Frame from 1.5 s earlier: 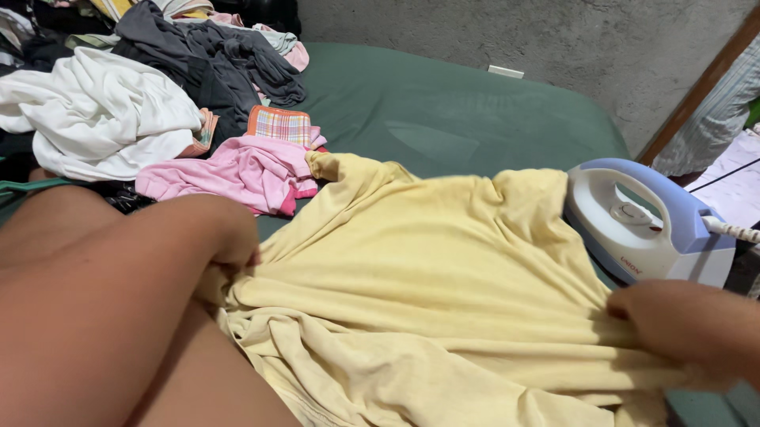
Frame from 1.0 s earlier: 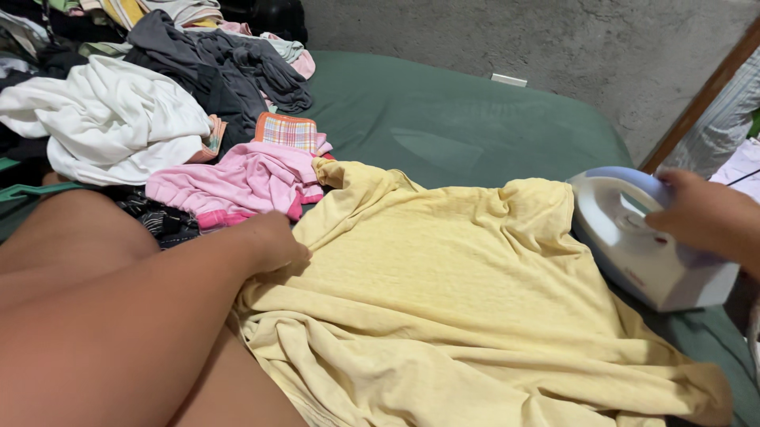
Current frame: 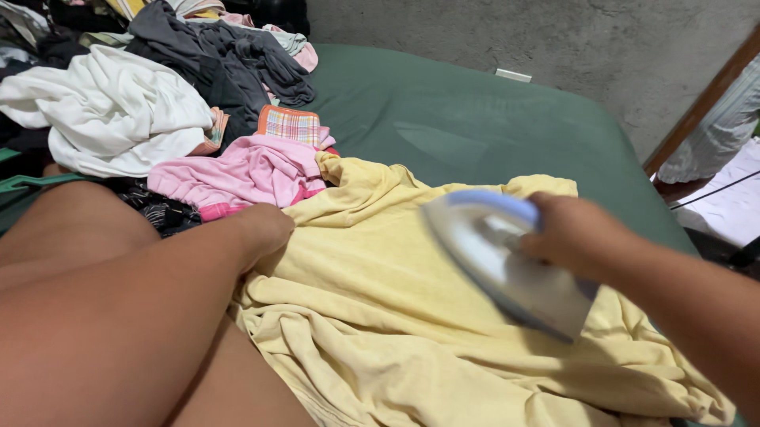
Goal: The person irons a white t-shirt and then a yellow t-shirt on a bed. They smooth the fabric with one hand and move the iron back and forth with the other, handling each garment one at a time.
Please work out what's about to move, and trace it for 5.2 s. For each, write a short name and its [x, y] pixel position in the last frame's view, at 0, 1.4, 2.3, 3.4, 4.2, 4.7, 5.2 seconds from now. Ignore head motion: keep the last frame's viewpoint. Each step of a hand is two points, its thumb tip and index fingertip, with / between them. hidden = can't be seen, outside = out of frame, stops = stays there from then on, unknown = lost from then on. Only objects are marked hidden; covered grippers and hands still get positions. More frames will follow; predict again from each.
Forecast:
white and blue clothes iron: [513, 259] [476, 249] [478, 249] [482, 251] [463, 254] [512, 263] [504, 268]
left hand: [304, 225]/[291, 238] [291, 215]/[284, 230] [295, 211]/[288, 227] [307, 220]/[301, 235] [306, 232]/[299, 236] [318, 219]/[307, 244] [309, 227]/[303, 239]
right hand: [519, 252]/[522, 220] [484, 243]/[483, 213] [486, 241]/[488, 213] [487, 240]/[493, 216] [446, 235]/[462, 215] [498, 245]/[515, 231] [493, 248]/[508, 231]

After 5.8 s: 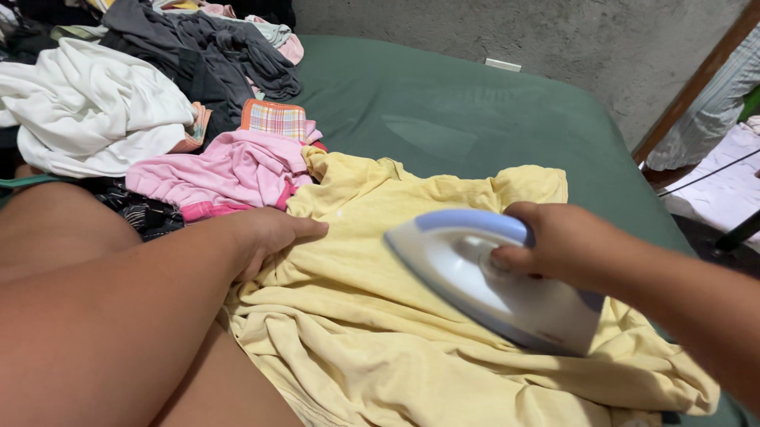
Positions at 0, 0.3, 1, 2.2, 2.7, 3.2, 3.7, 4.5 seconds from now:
white and blue clothes iron: [499, 279] [501, 271] [510, 276] [501, 241] [476, 292] [524, 258] [450, 251] [448, 267]
yellow t-shirt: [430, 304] [433, 301] [433, 302] [435, 300] [425, 332] [436, 300] [431, 305] [426, 317]
left hand: [325, 226]/[324, 248] [315, 223]/[316, 242] [319, 225]/[318, 240] [318, 240]/[310, 249] [316, 241]/[312, 255] [315, 244]/[306, 258] [311, 234]/[308, 251] [299, 238]/[301, 246]
right hand: [490, 260]/[501, 238] [490, 258]/[503, 237] [507, 263]/[514, 241] [500, 230]/[507, 205] [478, 279]/[479, 249] [521, 245]/[528, 222] [457, 236]/[462, 210] [452, 252]/[457, 222]

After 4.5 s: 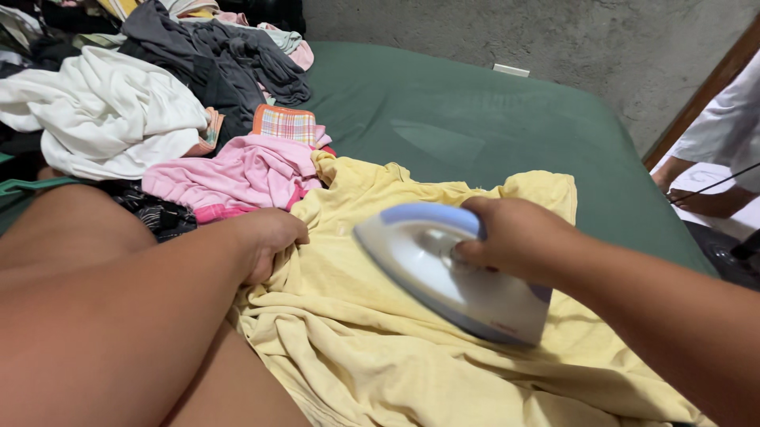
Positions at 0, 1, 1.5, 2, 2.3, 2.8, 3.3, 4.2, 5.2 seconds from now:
white and blue clothes iron: [456, 270] [501, 246] [471, 289] [499, 286] [468, 285] [521, 289] [552, 259] [531, 260] [519, 279]
yellow t-shirt: [433, 320] [442, 305] [430, 329] [436, 314] [431, 325] [438, 307] stops
left hand: [309, 240]/[311, 248] [329, 230]/[320, 247] [325, 234]/[309, 248] [323, 230]/[319, 245] [321, 228]/[313, 243] [318, 225]/[316, 240] [311, 220]/[311, 237] [316, 228]/[314, 240] [319, 233]/[313, 244]
right hand: [460, 256]/[465, 226] [498, 235]/[506, 213] [474, 275]/[476, 245] [494, 271]/[497, 247] [474, 268]/[476, 239] [514, 274]/[516, 245] [540, 247]/[557, 225] [522, 245]/[533, 223] [510, 264]/[516, 241]

